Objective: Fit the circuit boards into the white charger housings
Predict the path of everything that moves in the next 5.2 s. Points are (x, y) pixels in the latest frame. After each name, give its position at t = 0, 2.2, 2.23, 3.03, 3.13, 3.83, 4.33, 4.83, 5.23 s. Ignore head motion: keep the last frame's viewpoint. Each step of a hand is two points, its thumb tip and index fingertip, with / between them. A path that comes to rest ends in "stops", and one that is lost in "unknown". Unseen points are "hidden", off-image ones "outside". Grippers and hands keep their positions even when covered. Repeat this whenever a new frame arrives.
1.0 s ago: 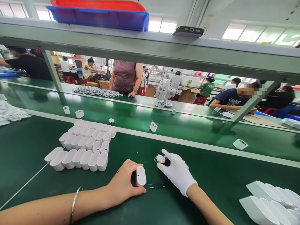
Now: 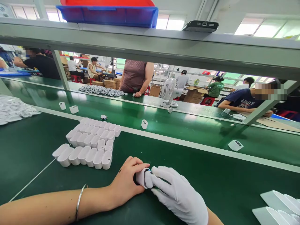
white charger housing: (142, 178) (178, 149) (179, 149) (204, 177) (206, 179) (193, 159) (185, 144) (178, 131) (178, 131)
white charger housing: (117, 130) (117, 130) (117, 130) (117, 130) (117, 130) (117, 130) (121, 135) (126, 141) (138, 159)
circuit board with white pad: (149, 179) (172, 157) (172, 157) hidden hidden hidden hidden hidden hidden
circuit board with white pad: (104, 117) (81, 106) (83, 104) hidden hidden (151, 174) (147, 174) stops
left hand: (140, 184)/(151, 167) (87, 103)/(84, 102) (87, 103)/(84, 102) (174, 177)/(173, 160) (176, 174)/(179, 163) (154, 179)/(155, 160) (127, 141)/(124, 137) (128, 141)/(127, 140) (130, 154)/(135, 159)
right hand: (153, 183)/(149, 181) (177, 150)/(171, 146) (176, 151)/(170, 146) (174, 154)/(170, 161) (173, 154)/(171, 162) (189, 152)/(184, 144) (186, 142)/(183, 136) (154, 152)/(153, 141) (160, 183)/(150, 170)

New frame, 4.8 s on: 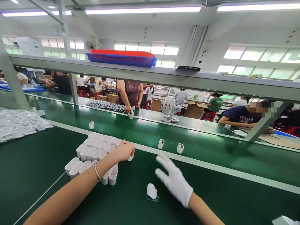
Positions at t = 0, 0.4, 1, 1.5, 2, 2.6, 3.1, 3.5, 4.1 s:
white charger housing: (130, 156) (143, 175) (152, 178) (156, 188) (160, 195) (165, 207) (162, 189) (179, 204) (177, 199)
circuit board with white pad: (152, 192) (152, 192) (168, 196) (169, 189) (165, 197) (169, 203) (169, 192) hidden hidden
left hand: (133, 156)/(132, 156) (136, 170)/(140, 175) (151, 184)/(160, 177) (158, 191)/(158, 181) (158, 189)/(167, 173) (163, 209)/(174, 184) (163, 197)/(168, 182) (181, 222)/(175, 183) (173, 210)/(176, 186)
right hand: (158, 169)/(156, 157) (165, 201)/(155, 187) (169, 200)/(166, 198) (168, 194)/(172, 183) (166, 201)/(165, 192) (157, 205)/(158, 198) (169, 184)/(163, 178) (171, 187)/(170, 193) (177, 186)/(170, 180)

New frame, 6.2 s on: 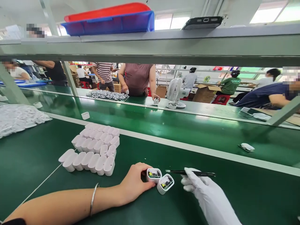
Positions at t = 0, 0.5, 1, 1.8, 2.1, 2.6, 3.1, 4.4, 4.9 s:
white charger housing: (154, 176) (154, 180) (156, 181) (158, 184) (156, 186) (174, 132) (122, 121) stops
white charger housing: (165, 184) (165, 184) (165, 184) (165, 184) (165, 184) (165, 184) (166, 192) (170, 196) (171, 151)
circuit board with white pad: (154, 174) (157, 183) (158, 182) (158, 182) (158, 183) hidden hidden hidden hidden
circuit board with white pad: (166, 183) (166, 183) (166, 183) (166, 183) (166, 183) (166, 183) (167, 190) (168, 191) hidden
black tweezers: (191, 173) (185, 179) (183, 177) (188, 177) (170, 183) (182, 171) (194, 160) (206, 179) (181, 153)
left hand: (154, 182)/(156, 173) (156, 192)/(158, 185) (156, 192)/(158, 184) (156, 191)/(157, 184) (155, 189)/(157, 174) (161, 208)/(169, 179) (164, 201)/(168, 176) (162, 197)/(165, 180) (114, 174)/(123, 164)
right hand: (180, 169)/(183, 170) (174, 172)/(177, 176) (171, 172)/(172, 173) (179, 169)/(179, 172) (162, 188)/(160, 182) (172, 129)/(175, 132) (181, 150)/(175, 148) (205, 166)/(191, 169) (173, 151)/(174, 155)

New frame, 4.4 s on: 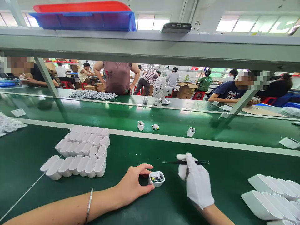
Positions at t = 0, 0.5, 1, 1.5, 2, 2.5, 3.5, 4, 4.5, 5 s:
white charger housing: (157, 179) (158, 145) (158, 125) (142, 123) stops
white charger housing: (100, 166) hidden hidden hidden (141, 169) (140, 169) (144, 178) (144, 175) (143, 173) (145, 177)
circuit board with white pad: (156, 127) (156, 127) (156, 127) (132, 134) (150, 160) (145, 181) hidden hidden (140, 175) (139, 179)
black tweezers: (187, 162) (166, 144) (153, 121) (148, 137) (162, 156) (165, 168) (163, 173) (164, 167) (170, 165) (165, 164)
left hand: (152, 186)/(154, 170) (106, 174)/(114, 162) (114, 170)/(115, 163) (105, 181)/(113, 166) (139, 175)/(145, 157) (141, 177)/(143, 163) (143, 182)/(146, 167) (142, 184)/(147, 165) (142, 180)/(146, 164) (143, 184)/(149, 168)
right hand: (185, 151)/(175, 157) (160, 143)/(161, 146) (147, 122)/(149, 121) (142, 138)/(144, 140) (155, 162)/(158, 160) (155, 177)/(160, 172) (151, 176)/(155, 171) (158, 168)/(156, 163) (177, 159)/(163, 158) (170, 159)/(159, 159)

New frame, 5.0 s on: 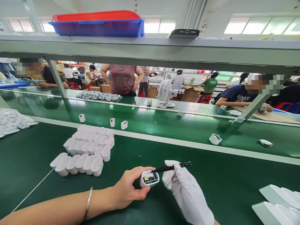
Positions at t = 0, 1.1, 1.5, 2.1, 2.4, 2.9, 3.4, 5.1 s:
white charger housing: (150, 179) (146, 174) (148, 173) (151, 170) (150, 170) (151, 175) (150, 178) (149, 175)
circuit board with white pad: (150, 178) (147, 166) hidden hidden hidden hidden hidden hidden
black tweezers: (171, 167) (183, 174) (165, 175) (156, 165) (162, 169) (165, 173) (164, 174) (170, 163)
left hand: (147, 187)/(154, 171) (147, 173)/(148, 159) (147, 161)/(151, 169) (150, 166)/(154, 174) (150, 166)/(153, 174) (152, 174)/(150, 170) (151, 179)/(145, 172) (146, 185)/(152, 174)
right hand: (176, 162)/(164, 162) (177, 172)/(172, 166) (151, 181)/(157, 175) (161, 164)/(160, 171) (158, 168)/(160, 170) (154, 173)/(160, 172) (153, 176)/(160, 175) (170, 50)/(192, 37)

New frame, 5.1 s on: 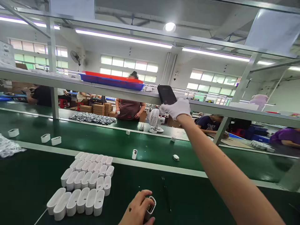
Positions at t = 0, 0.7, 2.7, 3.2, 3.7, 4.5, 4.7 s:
white charger housing: (150, 207) (151, 207) hidden hidden (149, 201) (157, 203) (156, 202)
black smartphone: (167, 96) (165, 98) hidden (162, 92) (166, 94) stops
right hand: (163, 104)/(174, 98) (157, 109)/(168, 105) unknown

